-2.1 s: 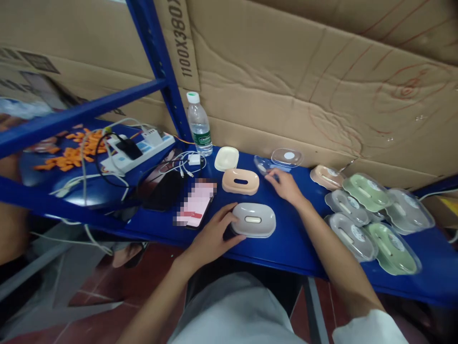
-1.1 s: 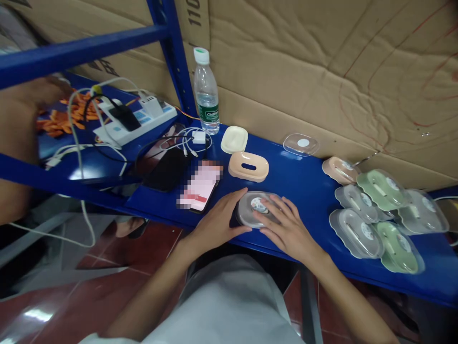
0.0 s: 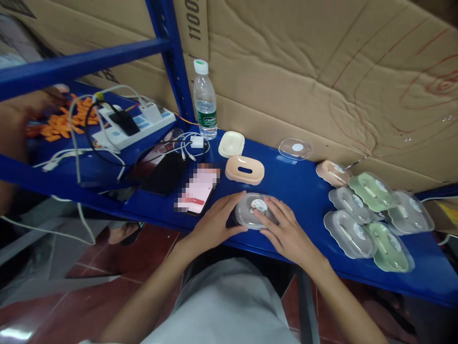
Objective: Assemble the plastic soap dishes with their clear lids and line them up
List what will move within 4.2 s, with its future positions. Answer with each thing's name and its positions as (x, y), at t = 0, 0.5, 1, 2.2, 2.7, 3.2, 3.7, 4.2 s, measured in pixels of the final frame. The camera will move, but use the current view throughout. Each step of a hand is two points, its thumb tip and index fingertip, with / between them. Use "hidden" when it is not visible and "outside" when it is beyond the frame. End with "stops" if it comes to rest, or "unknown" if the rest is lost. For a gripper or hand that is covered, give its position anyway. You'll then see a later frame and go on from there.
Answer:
gray soap dish insert: (255, 211) (256, 211) (266, 204) (310, 184) stops
clear plastic lid: (258, 208) (258, 208) (269, 200) (311, 181) stops
peach soap dish insert: (245, 170) (245, 170) (245, 170) (268, 164) (269, 166) (264, 168) (264, 174) (260, 183)
cream soap dish base: (231, 144) (231, 144) (231, 144) (249, 175) (261, 176) (258, 180) (259, 186) hidden
left hand: (245, 226)/(246, 194) (245, 226)/(248, 194) (244, 224)/(246, 192) (242, 185)/(248, 163) (262, 184)/(255, 154) (251, 188)/(258, 157) (253, 195)/(264, 161) (254, 201)/(257, 180)
right hand: (263, 231)/(254, 212) (264, 230)/(253, 213) (277, 220)/(269, 202) (273, 178)/(266, 172) (275, 176)/(267, 171) (272, 181)/(262, 175) (275, 184)/(262, 176) (270, 194)/(254, 188)

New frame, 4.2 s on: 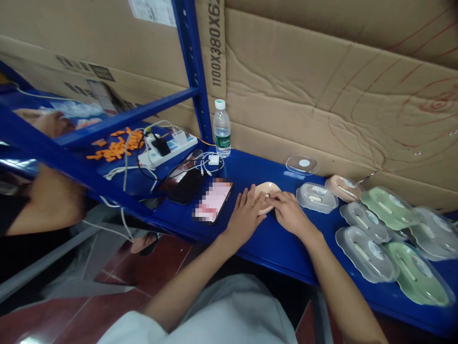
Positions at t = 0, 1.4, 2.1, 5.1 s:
peach soap dish insert: (267, 196) (265, 213) (266, 214) (259, 166)
clear plastic lid: (302, 164) (267, 200) (268, 206) (260, 162)
left hand: (262, 214)/(264, 193) (260, 228)/(261, 199) (260, 229)/(261, 198) (280, 187)/(291, 171)
right hand: (276, 206)/(261, 201) (287, 213)/(274, 200) (277, 220)/(277, 208) (315, 178)/(309, 181)

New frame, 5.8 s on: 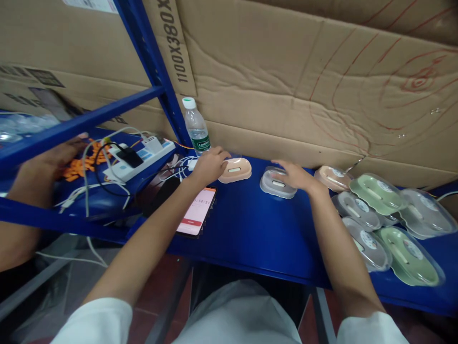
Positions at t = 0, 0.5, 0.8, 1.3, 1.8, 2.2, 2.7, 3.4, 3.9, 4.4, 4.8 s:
gray soap dish insert: (278, 183) (269, 183) (277, 180) (276, 167) (277, 164) (286, 170) stops
clear plastic lid: (278, 177) (266, 165) (266, 165) (266, 165) (266, 165) (266, 165) (266, 165) (266, 165) (266, 165) (266, 165) hidden
peach soap dish insert: (235, 170) (244, 172) (251, 167) (244, 160) (234, 161) stops
clear plastic lid: (230, 162) (218, 161) stops
cream soap dish base: hidden hidden (279, 186) (274, 175) (274, 182) (274, 197) stops
green soap dish insert: (378, 194) (378, 194) (378, 194) (378, 194) (378, 194) (378, 194) (333, 202) (252, 217) (245, 211) (281, 188) (270, 189)
clear plastic lid: (379, 191) (379, 191) (379, 191) (379, 191) (379, 191) (379, 191) (334, 180) (278, 167) (287, 166) stops
cream soap dish base: hidden hidden hidden hidden hidden hidden hidden (234, 238) (228, 231) (249, 173) (251, 166)
left hand: (227, 162)/(230, 158) (241, 177)/(243, 172) (245, 171)/(246, 167) (248, 170)/(250, 160) (261, 177)/(261, 161) (263, 223)/(268, 214) (259, 228)/(264, 215) (256, 231)/(237, 198) (254, 228)/(232, 197) (259, 182)/(246, 151) (248, 174)/(241, 151)
right hand: (274, 175)/(271, 161) (274, 195)/(266, 188) (283, 183)/(278, 186) (277, 168)/(275, 171) (279, 160)/(275, 163) (316, 166)/(317, 155) unknown

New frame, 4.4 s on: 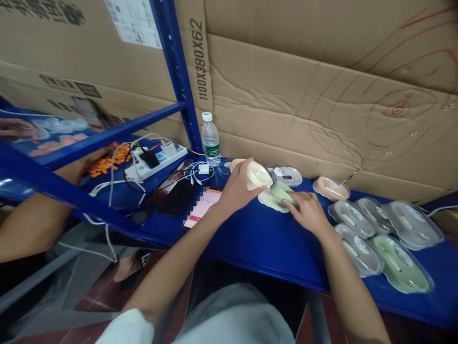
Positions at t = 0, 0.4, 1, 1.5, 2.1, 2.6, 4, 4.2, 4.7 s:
green soap dish insert: (283, 193) (273, 193) (269, 191) (269, 191) (269, 191) (269, 191) (239, 209) (249, 206) (282, 177)
cream soap dish base: (258, 175) (257, 171) (235, 172) stops
peach soap dish insert: (331, 188) (331, 188) (330, 188) (315, 190) (293, 186) (273, 182) (284, 182) stops
clear plastic lid: (333, 185) (333, 185) (331, 185) (316, 188) (293, 182) (282, 179) (313, 203) stops
left hand: (264, 187)/(254, 159) (253, 180)/(249, 160) (257, 233)/(259, 235) (258, 234)/(262, 235) (296, 189)/(284, 166) (278, 178)/(268, 165) (221, 195)/(221, 180) (209, 208)/(211, 195) (207, 211)/(205, 193)
right hand: (284, 201)/(283, 196) (273, 206)/(263, 200) (304, 194)/(312, 181) (307, 194)/(318, 180) (299, 185)/(296, 180) (287, 190)/(285, 179) (248, 235)/(243, 215) (258, 220)/(250, 213) (286, 196)/(283, 186)

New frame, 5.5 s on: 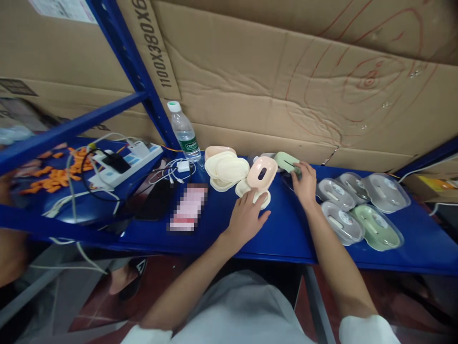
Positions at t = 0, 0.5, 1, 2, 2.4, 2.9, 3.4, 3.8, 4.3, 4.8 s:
gray soap dish insert: (342, 224) (334, 221) (273, 219) (262, 224) (252, 213) (240, 150) (237, 154) stops
clear plastic lid: (343, 221) (335, 219) (275, 216) (254, 170) hidden hidden hidden hidden hidden hidden
cream soap dish base: hidden hidden hidden hidden (260, 236) (265, 227) (255, 150) (260, 149) stops
gray soap dish insert: (336, 194) (336, 194) (336, 194) (336, 194) (336, 194) (336, 194) (336, 194) (320, 206) (281, 239) (269, 221)
clear plastic lid: (337, 191) (337, 191) (337, 191) (337, 191) (337, 191) (337, 191) (337, 191) (321, 203) (283, 180) hidden
left hand: (267, 210)/(267, 192) (256, 238)/(260, 218) (270, 253)/(275, 224) (261, 241)/(262, 236) (250, 232)/(251, 225) (239, 157)/(242, 153) (234, 209)/(238, 201) (268, 240)/(275, 236) (282, 262)/(285, 246) (275, 239)/(273, 226)
right hand: (294, 171)/(293, 163) (320, 220)/(331, 202) (273, 223)/(269, 205) (244, 188)/(241, 171) (263, 220)/(256, 197) (268, 242)/(264, 233) (265, 164)/(263, 153) (319, 214)/(319, 199) (275, 189)/(272, 174) (283, 244)/(284, 219)

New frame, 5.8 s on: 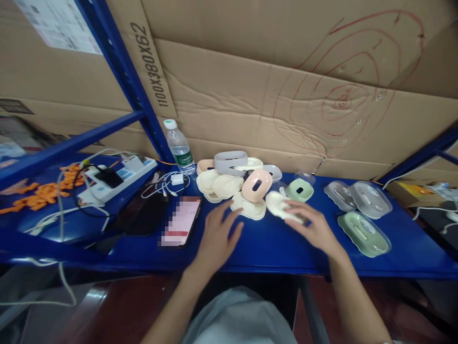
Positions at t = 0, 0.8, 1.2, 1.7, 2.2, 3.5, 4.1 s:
cream soap dish base: (283, 206) (286, 177) (286, 177) (286, 177) (286, 177) hidden hidden
green soap dish insert: (364, 234) (332, 239) (268, 239) (262, 236) (262, 202) (286, 178) (286, 178)
clear plastic lid: (366, 231) (334, 236) (278, 225) (285, 193) hidden hidden hidden
cream soap dish base: hidden hidden hidden hidden (265, 241) (277, 165) (277, 165)
gray soap dish with clear lid: (371, 200) (371, 200) (371, 200) (371, 200) (371, 200) (362, 195) (266, 217)
left hand: (238, 220)/(241, 207) (258, 248)/(264, 240) (274, 257)/(279, 234) (268, 252)/(272, 241) (267, 217)/(275, 214) (258, 247)/(266, 242) (258, 238)/(247, 210)
right hand: (285, 217)/(283, 211) (331, 252)/(333, 234) (280, 237)/(279, 220) (285, 207)/(283, 191) (269, 260)/(263, 251) (337, 187)/(352, 177) (270, 235)/(277, 199)

